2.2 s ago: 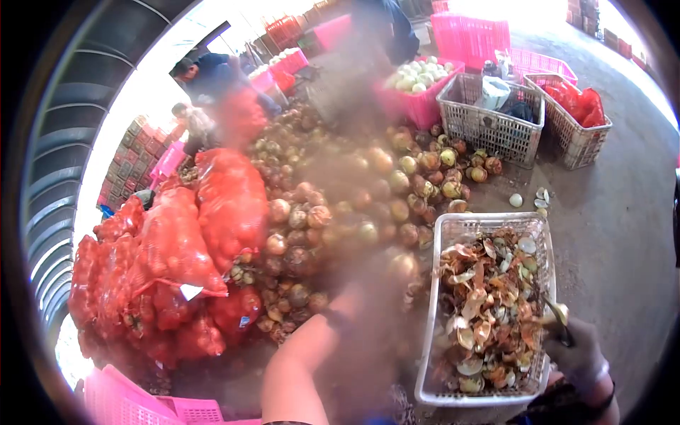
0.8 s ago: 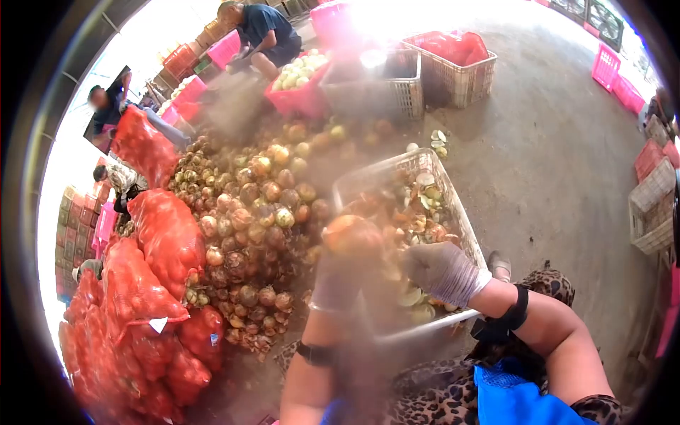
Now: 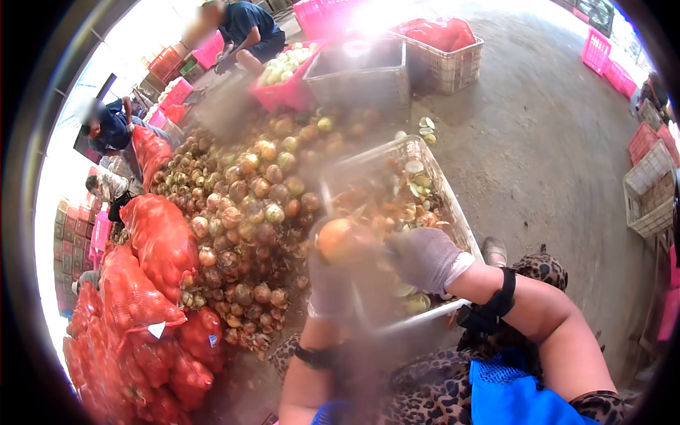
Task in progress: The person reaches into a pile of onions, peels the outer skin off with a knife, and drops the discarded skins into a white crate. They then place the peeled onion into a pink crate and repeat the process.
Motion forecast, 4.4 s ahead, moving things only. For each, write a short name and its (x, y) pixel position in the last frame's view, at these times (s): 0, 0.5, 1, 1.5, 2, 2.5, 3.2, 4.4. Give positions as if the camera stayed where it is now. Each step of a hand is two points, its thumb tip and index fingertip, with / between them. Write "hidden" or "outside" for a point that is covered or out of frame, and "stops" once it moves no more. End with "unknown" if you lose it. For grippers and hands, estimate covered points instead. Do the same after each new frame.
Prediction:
small peeling knife: (378, 249) (377, 250) (390, 244) (410, 216) (423, 210) (393, 234) hidden (382, 215)
large yellow onion: (344, 241) (347, 248) (349, 245) (381, 244) (362, 252) (373, 245) (356, 249) (357, 237)
left hand: (347, 259)/(344, 217) (370, 272)/(337, 223) (355, 265)/(356, 226) (381, 272)/(378, 229) (360, 277)/(358, 228) (365, 247)/(370, 223) (351, 261)/(349, 231) (357, 254)/(348, 228)
right hand: (391, 255)/(400, 253) (395, 262)/(397, 254) (394, 264)/(391, 251) (400, 238)/(395, 223) (433, 209)/(435, 198) (401, 255)/(395, 232) (423, 247)/(421, 228) (384, 232)/(383, 208)

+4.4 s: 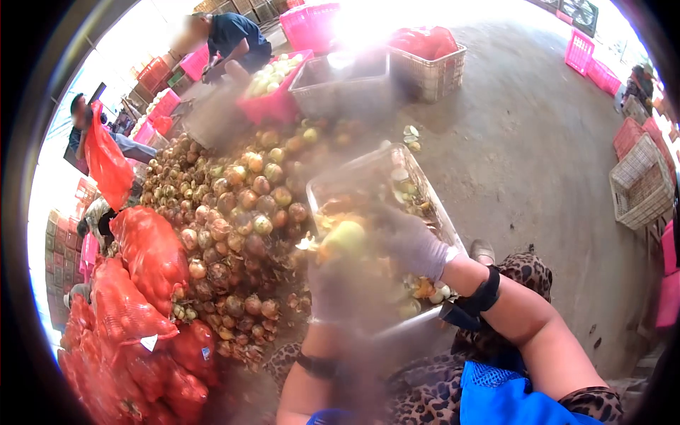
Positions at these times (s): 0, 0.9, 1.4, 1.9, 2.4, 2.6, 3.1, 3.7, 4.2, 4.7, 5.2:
small peeling knife: (368, 221) (351, 229) (375, 221) (392, 205) (356, 244) (394, 215) (381, 241) (375, 265) (389, 244) (391, 242) (411, 219)
large yellow onion: (344, 242) (338, 242) (348, 253) (363, 257) (352, 254) (358, 256) (372, 256) (342, 259) (357, 259) (376, 277) (379, 249)
left hand: (344, 259)/(336, 234) (345, 264)/(345, 240) (336, 267)/(351, 232) (336, 251)/(365, 239) (320, 245)/(360, 232) (328, 252)/(358, 231) (349, 254)/(369, 234) (332, 265)/(335, 225) (355, 270)/(348, 225) (383, 279)/(373, 241) (387, 259)/(379, 229)
right hand: (370, 236)/(369, 214) (372, 272)/(351, 233) (377, 222)/(373, 194) (384, 222)/(391, 194) (380, 275)/(359, 240) (393, 233)/(379, 205) (387, 256)/(383, 233) (392, 271)/(377, 229) (393, 261)/(385, 254) (394, 249)/(392, 243) (417, 207)/(420, 215)

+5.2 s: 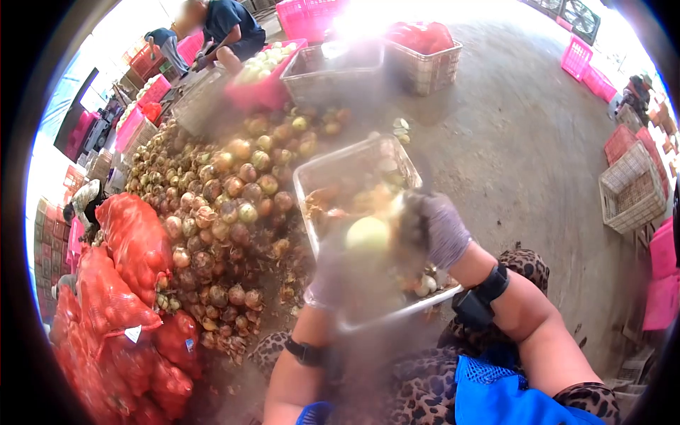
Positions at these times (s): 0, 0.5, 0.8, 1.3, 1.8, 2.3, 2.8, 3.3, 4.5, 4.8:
small peeling knife: (402, 208) (415, 195) (392, 214) (381, 229) (370, 247) (383, 238) hidden hidden (377, 229) (310, 259)
large yellow onion: (368, 238) (360, 234) (374, 240) (370, 262) (342, 244) (358, 242) (279, 244) outside hidden hidden
reddish-brown onion: hidden hidden hidden hidden hidden hidden hidden hidden (240, 287) (226, 268)
left hand: (376, 249)/(367, 218) (380, 251)/(357, 211) (386, 260)/(367, 219) (383, 282)/(364, 232) (362, 261)/(332, 222) (368, 258)/(343, 222) (249, 252)/(275, 238) outside (234, 289)/(238, 293) (215, 285)/(230, 256)
right hand: (408, 196)/(411, 204) (420, 208)/(411, 177) (386, 251)/(377, 205) (390, 255)/(384, 223) (379, 254)/(375, 228) (382, 258)/(377, 240) (395, 242)/(399, 221) (388, 278)/(382, 264) (382, 251)/(381, 240) (313, 267)/(312, 261)

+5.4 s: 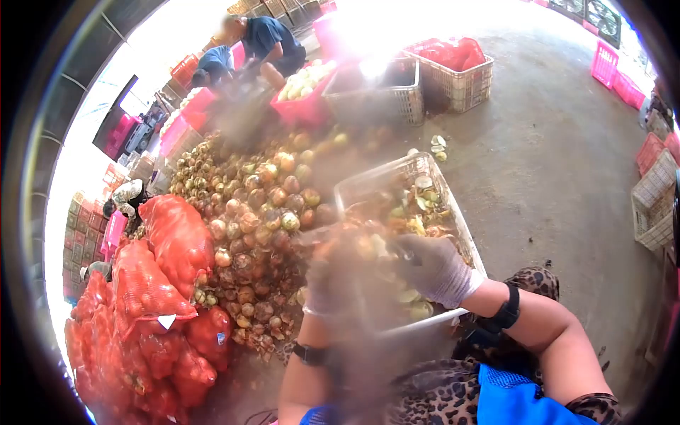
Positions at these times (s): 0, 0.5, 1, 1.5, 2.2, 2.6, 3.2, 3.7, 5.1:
small peeling knife: (387, 253) (377, 263) (375, 265) (380, 268) (385, 264) (412, 227) (413, 239) hidden (386, 244)
reddish-brown onion: (346, 249) (335, 246) (336, 257) (340, 258) (345, 260) (371, 268) (353, 270) (375, 251) (351, 237)
left hand: (325, 257)/(341, 226) (302, 249)/(344, 224) (294, 245)/(339, 233) (340, 264)/(339, 238) (344, 266)/(346, 243) (347, 265)/(373, 240) (312, 255)/(351, 230) (371, 259)/(378, 238) (375, 249)/(352, 224)
right hand: (388, 269)/(391, 253) (391, 279)/(387, 271) (391, 279)/(395, 275) (396, 275)/(392, 268) (389, 280)/(377, 261) (395, 253)/(392, 244) (408, 250)/(412, 243) (400, 277)/(402, 247) (390, 265)/(390, 248)

